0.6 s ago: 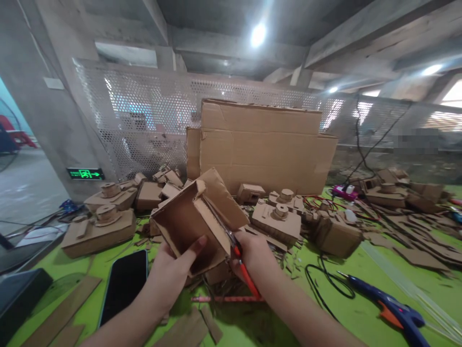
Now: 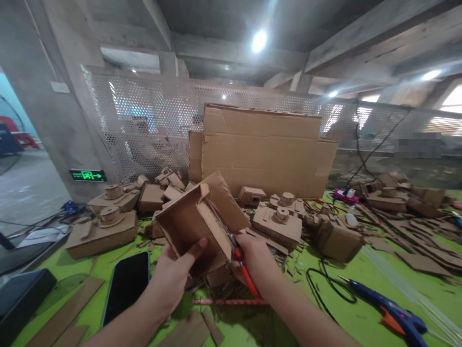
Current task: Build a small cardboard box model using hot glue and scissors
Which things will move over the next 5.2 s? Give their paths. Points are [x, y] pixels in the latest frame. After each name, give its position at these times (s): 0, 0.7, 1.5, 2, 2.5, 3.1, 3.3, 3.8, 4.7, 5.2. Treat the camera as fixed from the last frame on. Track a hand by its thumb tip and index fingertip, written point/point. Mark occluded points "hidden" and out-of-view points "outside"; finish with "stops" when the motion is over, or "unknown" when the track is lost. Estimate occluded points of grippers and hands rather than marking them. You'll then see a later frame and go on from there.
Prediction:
small open cardboard box: [193, 228] [198, 223] [204, 205] [156, 177] [186, 187] [185, 189] [179, 186] [185, 189] [179, 190] [185, 191]
scissors with red and yellow handles: [237, 251] [262, 221] [257, 222] [247, 238] [244, 243] stops
cardboard flap offcut: [228, 203] [226, 224] [223, 227] [183, 196] [199, 213] [199, 215] [194, 214] [197, 217] [193, 218] [197, 220]
left hand: [209, 241]/[200, 226] [199, 230]/[195, 222] [210, 235]/[207, 229] [168, 204]/[165, 200] [184, 215]/[184, 210] [187, 217]/[182, 208] [185, 216]/[180, 210] [191, 219]/[186, 210] [187, 219]/[182, 212] [189, 220]/[185, 215]
right hand: [237, 259]/[234, 257] [243, 219]/[242, 222] [236, 224]/[239, 228] [234, 239]/[236, 241] [229, 240]/[238, 253] [229, 243]/[237, 255] [229, 244]/[238, 255] [226, 239]/[243, 258] [228, 243]/[238, 255] [226, 240]/[239, 257]

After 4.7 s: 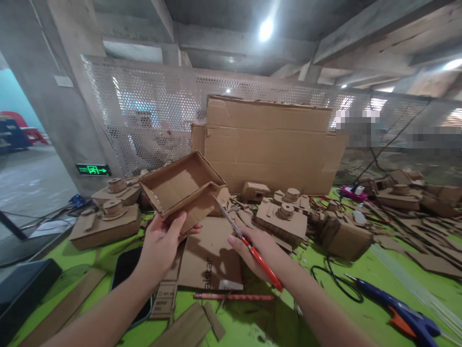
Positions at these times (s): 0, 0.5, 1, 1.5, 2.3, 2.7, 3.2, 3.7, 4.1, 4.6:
small open cardboard box: [180, 183] [186, 185] [184, 186] [184, 187] [180, 186] [178, 188] [159, 179] [209, 203] [215, 205] [215, 206]
scissors with red and yellow handles: [243, 240] [245, 241] [242, 240] [245, 242] [243, 243] [241, 243] [248, 237] [261, 215] [266, 218] [266, 218]
cardboard flap offcut: [195, 212] [199, 214] [195, 217] [197, 217] [194, 217] [194, 216] [181, 198] [215, 234] [215, 242] [215, 242]
left hand: [188, 213]/[184, 206] [190, 214]/[187, 209] [190, 210]/[184, 207] [191, 212]/[185, 209] [191, 213]/[181, 209] [181, 214]/[176, 210] [174, 201]/[167, 197] [210, 233]/[204, 224] [212, 235]/[209, 228] [211, 231]/[208, 226]
right hand: [230, 239]/[241, 251] [228, 235]/[242, 252] [230, 241]/[238, 251] [230, 237]/[241, 254] [231, 237]/[240, 251] [231, 239]/[236, 244] [233, 230]/[238, 241] [241, 214]/[244, 216] [247, 210]/[246, 213] [249, 211]/[245, 214]

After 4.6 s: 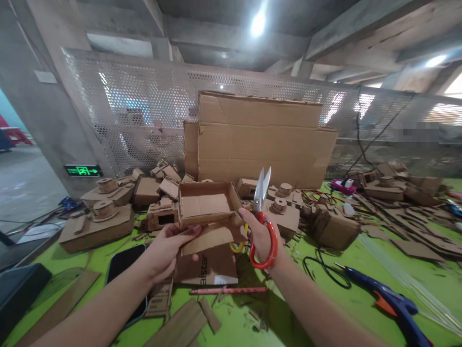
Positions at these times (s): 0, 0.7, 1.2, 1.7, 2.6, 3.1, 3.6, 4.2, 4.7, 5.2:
small open cardboard box: [208, 203] [236, 182] [204, 232] [183, 209] [200, 230] [202, 233] [196, 231] [187, 225] [185, 226] [190, 233]
scissors with red and yellow handles: [259, 214] [274, 207] [255, 213] [242, 220] [238, 233] [237, 235] [238, 230] [243, 228] [245, 234] [242, 235]
cardboard flap offcut: [209, 239] [203, 237] [202, 246] [202, 255] hidden hidden hidden hidden hidden hidden
left hand: [204, 229]/[202, 224] [202, 232]/[202, 229] [187, 209]/[195, 210] [170, 208]/[169, 207] [202, 226]/[191, 211] [207, 234]/[196, 218] [199, 229]/[190, 215] [188, 221]/[184, 203] [181, 223]/[184, 204] [178, 226]/[186, 205]
right hand: [242, 208]/[239, 210] [260, 196]/[261, 208] [240, 208]/[240, 218] [227, 225]/[229, 217] [224, 230]/[225, 229] [230, 236]/[225, 236] [228, 227]/[229, 232] [235, 230]/[233, 227] [242, 235]/[242, 238] [237, 238]/[239, 239]

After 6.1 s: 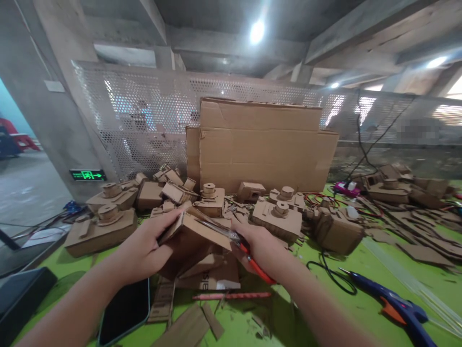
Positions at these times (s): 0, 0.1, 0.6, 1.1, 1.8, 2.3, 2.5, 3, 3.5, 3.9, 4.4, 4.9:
small open cardboard box: [195, 244] [195, 244] [192, 245] [185, 256] [185, 242] [184, 231] [186, 235] [177, 238] [199, 260] [213, 213] [173, 193] [168, 192]
scissors with red and yellow handles: [239, 242] [239, 242] [240, 244] [239, 249] [240, 238] [240, 242] [240, 243] [242, 231] [252, 226] [264, 216] [245, 226] [237, 242]
left hand: [174, 240]/[194, 209] [175, 242]/[194, 211] [170, 242]/[193, 213] [171, 244]/[193, 221] [185, 231]/[191, 213] [187, 217]/[184, 205] [188, 219]/[185, 205] [184, 219]/[184, 205] [194, 233]/[205, 218] [187, 242]/[205, 212] [156, 194]/[158, 188] [151, 194]/[154, 192]
right hand: [239, 247]/[231, 242] [239, 248]/[230, 240] [246, 254]/[239, 252] [244, 260]/[236, 260] [231, 241]/[236, 247] [226, 242]/[228, 246] [227, 239]/[236, 249] [227, 237]/[226, 230] [230, 227]/[232, 226] [245, 210]/[248, 210] [229, 230]/[230, 224] [227, 250]/[231, 251]

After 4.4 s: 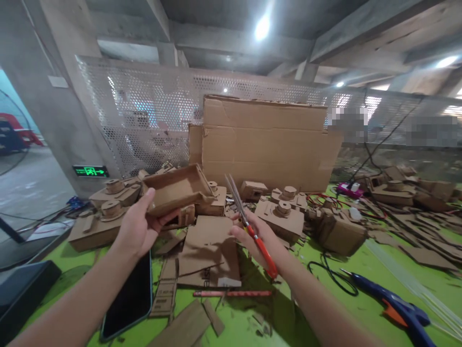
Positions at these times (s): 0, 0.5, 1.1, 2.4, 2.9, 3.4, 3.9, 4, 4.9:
small open cardboard box: [175, 190] [170, 189] [176, 192] [186, 193] [191, 202] [198, 216] [197, 217] [197, 217] [194, 215]
scissors with red and yellow handles: [247, 225] [238, 240] [241, 243] [242, 232] [242, 232] [234, 244] stops
left hand: [158, 191]/[160, 186] [153, 191]/[156, 189] [162, 193]/[165, 194] [186, 210]/[172, 189] [196, 221]/[194, 212] [214, 234]/[208, 228] [216, 237]/[210, 230] [215, 237]/[209, 231] [212, 234]/[206, 228]
right hand: [231, 228]/[231, 222] [228, 248]/[232, 249] [227, 241]/[241, 253] [232, 230]/[235, 234] [230, 234]/[232, 231] [227, 242]/[224, 237] [229, 243]/[228, 240] stops

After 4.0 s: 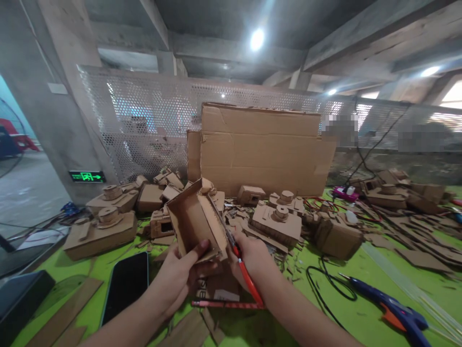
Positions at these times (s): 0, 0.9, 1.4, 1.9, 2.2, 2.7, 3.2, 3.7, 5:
small open cardboard box: [196, 223] [193, 220] [196, 222] [199, 220] [204, 224] [159, 197] [167, 205] [176, 214] [181, 207]
scissors with red and yellow handles: [235, 250] [233, 247] [234, 245] [237, 248] [253, 233] [230, 250] [225, 255] [230, 254] [235, 252]
left hand: [214, 243]/[208, 237] [211, 240]/[205, 234] [212, 242]/[204, 237] [207, 246]/[208, 247] [214, 249]/[211, 241] [182, 219]/[177, 213] [187, 228]/[189, 222] [200, 234]/[198, 232] [203, 234]/[194, 236]
right hand: [229, 248]/[227, 245] [229, 247]/[228, 243] [228, 247]/[226, 241] [222, 243]/[225, 265] [240, 226]/[236, 241] [219, 251]/[220, 241] [214, 257]/[215, 250] [220, 249]/[221, 252] [223, 246]/[225, 247]

